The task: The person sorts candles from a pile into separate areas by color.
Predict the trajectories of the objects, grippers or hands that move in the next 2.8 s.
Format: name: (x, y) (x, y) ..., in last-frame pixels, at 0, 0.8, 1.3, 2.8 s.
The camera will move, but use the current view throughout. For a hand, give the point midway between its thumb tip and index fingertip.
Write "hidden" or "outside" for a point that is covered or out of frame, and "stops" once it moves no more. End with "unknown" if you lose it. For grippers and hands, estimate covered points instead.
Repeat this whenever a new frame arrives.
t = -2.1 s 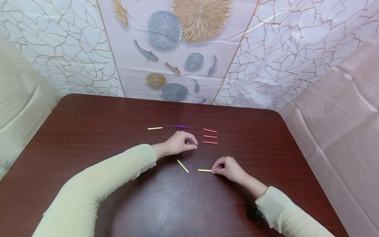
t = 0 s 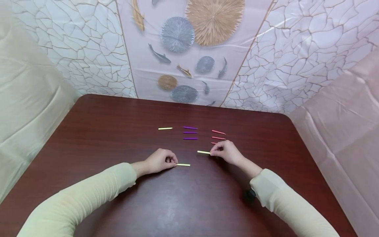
yellow candle: (204, 152) (176, 134) (165, 134) (166, 135)
yellow candle: (184, 165) (171, 166) (171, 166) (169, 151)
left hand: (180, 164) (169, 165) (168, 165) (167, 151)
right hand: (214, 153) (187, 134) (175, 133) (204, 148)

